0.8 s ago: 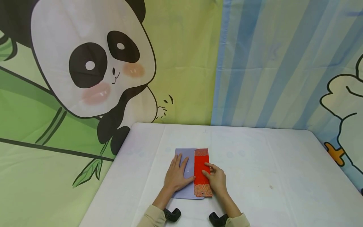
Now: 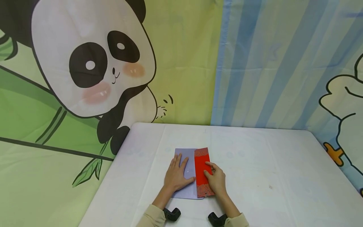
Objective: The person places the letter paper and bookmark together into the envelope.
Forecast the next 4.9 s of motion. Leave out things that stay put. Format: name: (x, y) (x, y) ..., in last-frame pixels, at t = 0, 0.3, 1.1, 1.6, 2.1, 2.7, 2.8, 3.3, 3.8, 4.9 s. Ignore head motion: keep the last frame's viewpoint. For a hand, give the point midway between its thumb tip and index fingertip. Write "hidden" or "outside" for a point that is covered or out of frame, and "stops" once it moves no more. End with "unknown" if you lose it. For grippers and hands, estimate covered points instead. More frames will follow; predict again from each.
right hand: (204, 167) (204, 167) (202, 168) (202, 168) (201, 169) (200, 169) (200, 169) (200, 169) (198, 169) (197, 177)

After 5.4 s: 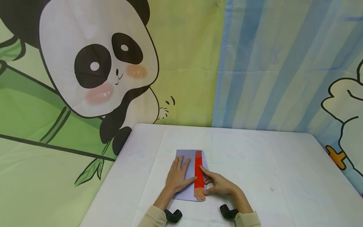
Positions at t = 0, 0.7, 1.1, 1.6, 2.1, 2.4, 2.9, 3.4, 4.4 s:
red letter paper with bookmark: (199, 175) (197, 175) (196, 174) (196, 173) (196, 173) (196, 172) (196, 169) (196, 168) (196, 155)
right hand: (200, 180) (196, 181) (193, 181) (193, 181) (194, 181) (194, 181) (194, 179) (194, 178) (193, 170)

